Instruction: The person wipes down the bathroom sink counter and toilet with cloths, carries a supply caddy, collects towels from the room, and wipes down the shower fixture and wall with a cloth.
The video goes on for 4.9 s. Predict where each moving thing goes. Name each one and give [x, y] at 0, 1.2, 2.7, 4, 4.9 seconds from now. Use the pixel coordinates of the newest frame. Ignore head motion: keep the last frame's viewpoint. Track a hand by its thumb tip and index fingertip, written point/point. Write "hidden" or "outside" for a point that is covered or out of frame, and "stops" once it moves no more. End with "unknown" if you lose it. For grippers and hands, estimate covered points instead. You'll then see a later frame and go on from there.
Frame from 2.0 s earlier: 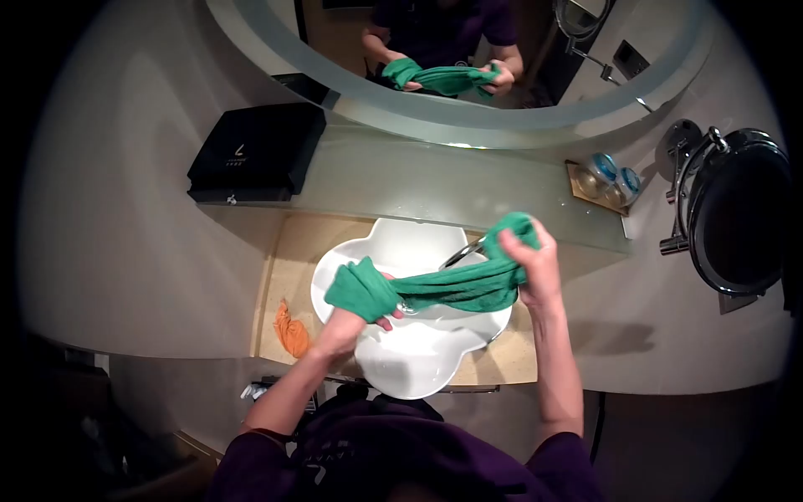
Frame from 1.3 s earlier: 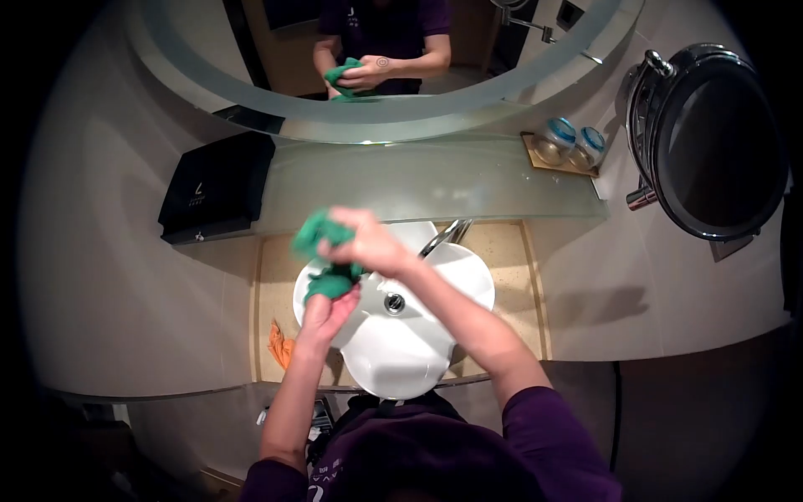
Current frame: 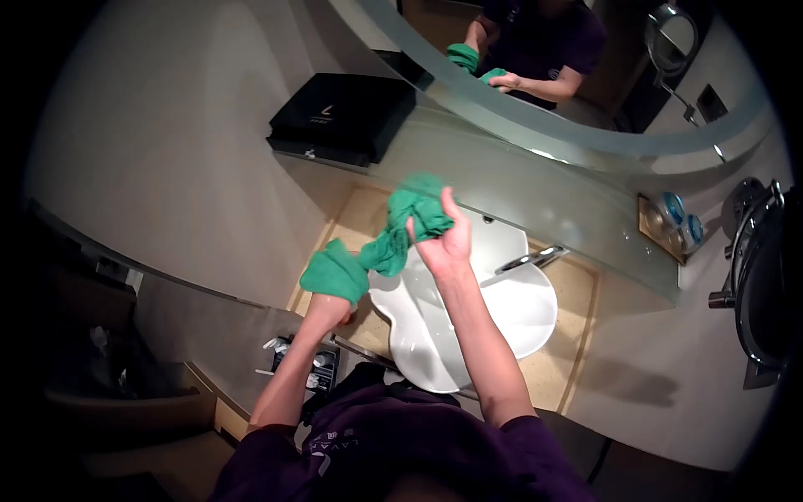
green cloth: [383, 251] [351, 85] [445, 365] [353, 201] [321, 283]
orange cloth: [331, 294] [331, 294] [331, 294] [285, 343] [290, 330]
left hand: [367, 272]/[369, 262] [305, 165]/[297, 165] [336, 276]/[329, 260] [282, 346]/[287, 344] [284, 335]/[291, 308]
right hand: [457, 191]/[437, 183] [341, 115]/[348, 84] [489, 347]/[474, 351] [340, 214]/[345, 199] [329, 268]/[329, 263]

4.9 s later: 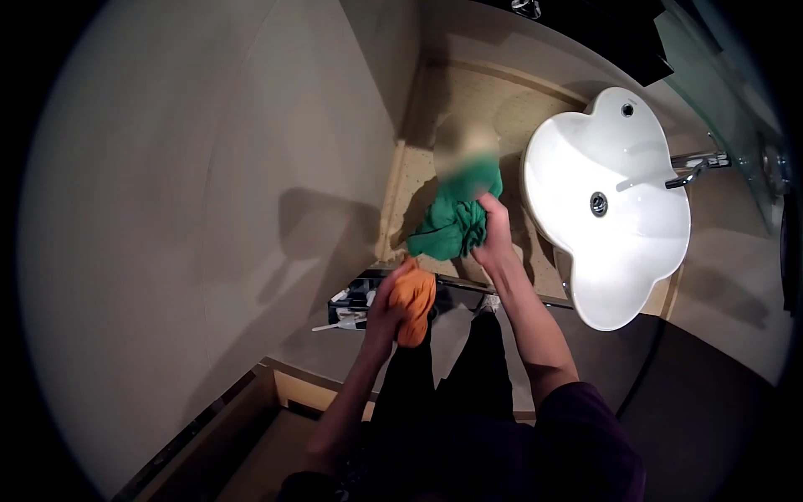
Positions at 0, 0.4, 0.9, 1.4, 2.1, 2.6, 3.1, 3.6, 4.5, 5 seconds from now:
green cloth: [457, 216] [413, 279] [400, 341] [403, 345] [413, 347] [408, 326] [386, 351] [394, 381] [402, 393] [418, 372]
orange cloth: [413, 302] [460, 187] [451, 85] [394, 220] [529, 245] [492, 171] [502, 97] [490, 257] [413, 301] [578, 313]
left hand: [404, 313]/[399, 265] [390, 267]/[403, 255] [387, 322]/[400, 314] [394, 322]/[409, 320] [413, 329]/[417, 325] [400, 315]/[402, 305] [373, 336]/[379, 328] [389, 375]/[393, 368] [404, 388]/[406, 380] [430, 369]/[428, 360]
right hand: [470, 189]/[460, 181] [446, 272]/[439, 237] [446, 89]/[451, 74] [391, 251]/[389, 228] [520, 267]/[530, 250] [496, 202]/[514, 180] [491, 96]/[505, 82] [495, 272]/[502, 252] [407, 309]/[408, 294] [578, 320]/[589, 311]

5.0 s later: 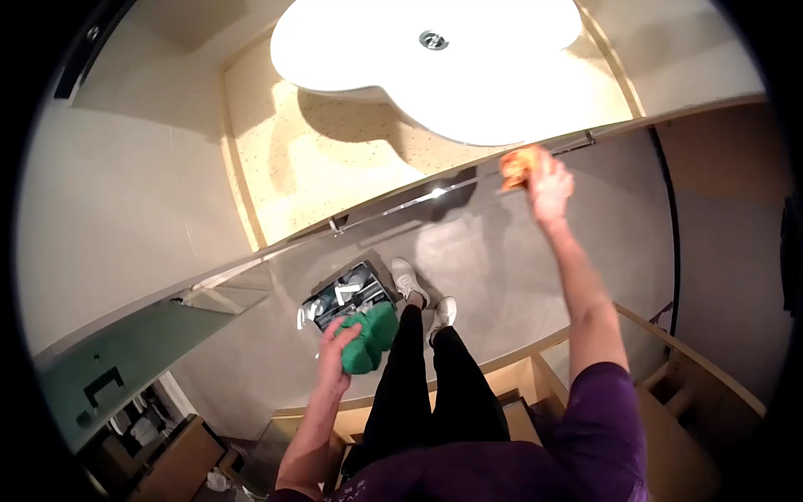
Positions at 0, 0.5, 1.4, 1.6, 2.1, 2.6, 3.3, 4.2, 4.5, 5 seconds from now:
green cloth: [369, 339] [274, 188] [268, 196] stops
orange cloth: [523, 167] [502, 169] [463, 193] [369, 218] [458, 190] [496, 177] [460, 185] [453, 186] [347, 231] [338, 237]
left hand: [356, 327]/[353, 318] [287, 206]/[265, 175] [317, 206]/[316, 203] [303, 237]/[301, 234] [295, 283]/[293, 279] [350, 263]/[352, 257] [400, 206]/[396, 209] [395, 210]/[394, 209] [327, 260]/[324, 250] [312, 287]/[312, 281]
right hand: [531, 176]/[536, 158] [479, 179]/[499, 167] [458, 202]/[456, 184] [364, 240]/[362, 226] [450, 211]/[447, 188] [489, 201]/[481, 177] [453, 209]/[449, 178] [447, 214]/[441, 180] [350, 255]/[343, 231] [339, 259]/[323, 234]

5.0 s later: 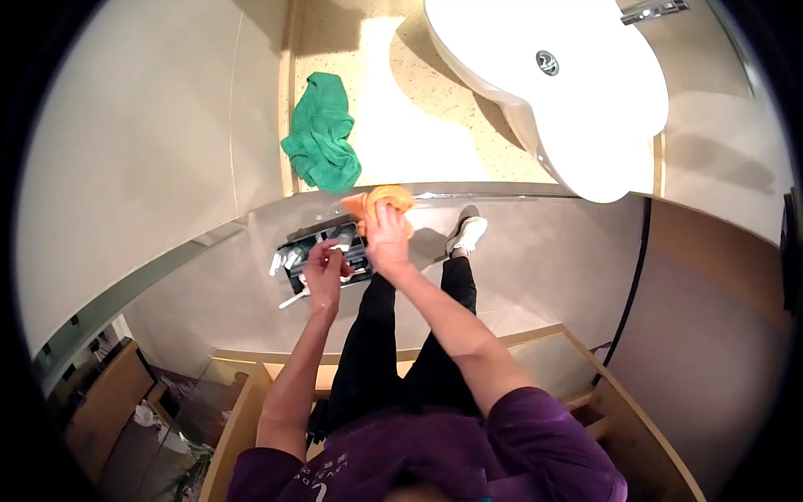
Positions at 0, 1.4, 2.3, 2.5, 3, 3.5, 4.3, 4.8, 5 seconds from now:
orange cloth: [381, 206] [592, 138] [674, 30] [639, 23] [631, 66] [678, 24] [692, 70] [653, 33] [706, 59]
left hand: [337, 250]/[337, 243] [534, 120]/[495, 96] [503, 132]/[492, 130] [484, 144]/[481, 141] [510, 132]/[497, 128] [499, 144]/[494, 139] [519, 127]/[484, 96] [486, 143]/[474, 129] [491, 132]/[493, 131]
right hand: [373, 227]/[368, 199] [589, 143]/[596, 131] [666, 41]/[678, 21] [634, 20]/[649, 4] [621, 69]/[624, 63] [687, 15]/[673, 4] [684, 58]/[683, 52] [646, 27]/[648, 14] [696, 45]/[704, 38]

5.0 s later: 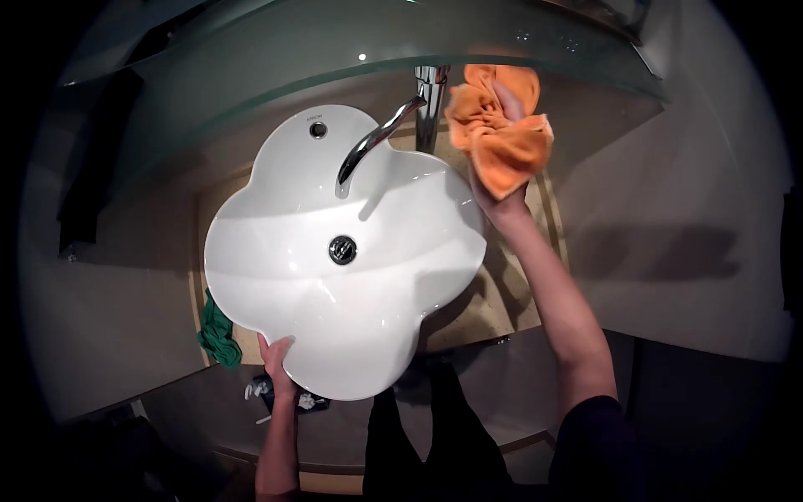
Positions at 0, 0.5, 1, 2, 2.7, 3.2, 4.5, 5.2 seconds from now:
orange cloth: [499, 128] [380, 100] [503, 135] [505, 320] [402, 466] outside outside outside
left hand: [281, 341]/[288, 338] [283, 341]/[291, 341] [290, 347]/[291, 341] [275, 367]/[238, 348] [381, 435]/[387, 423] outside/[544, 499] outside outside
right hand: [464, 124]/[484, 89] [344, 129]/[347, 105] [515, 113]/[505, 94] [511, 318]/[503, 289] [447, 501]/[456, 471] outside outside outside

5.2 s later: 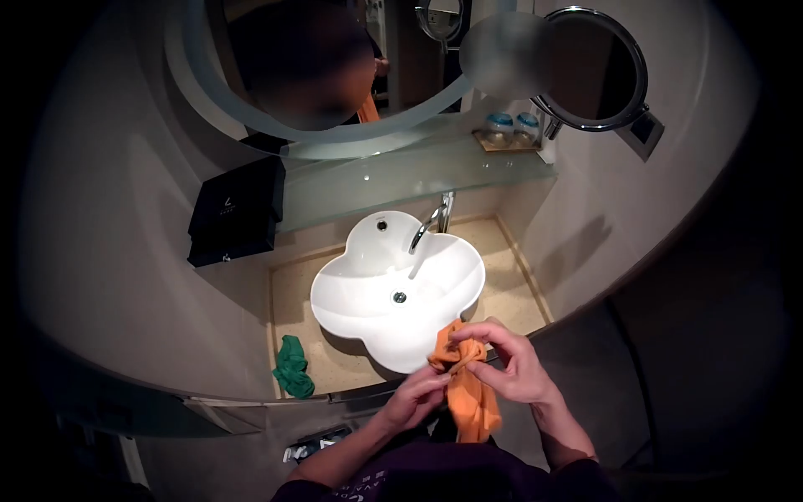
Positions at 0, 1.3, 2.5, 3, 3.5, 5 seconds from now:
orange cloth: [465, 379] [422, 282] [392, 263] [372, 283] [336, 292] [423, 250]
left hand: [445, 372]/[464, 357] [372, 275]/[384, 269] [367, 264]/[369, 262] [337, 347]/[338, 341] [343, 364]/[346, 361] [344, 311]/[346, 304]
right hand: [472, 363]/[461, 333] [478, 288]/[475, 271] [361, 248]/[360, 240] [359, 291]/[358, 283] [323, 304]/[314, 286] [434, 250]/[423, 242]

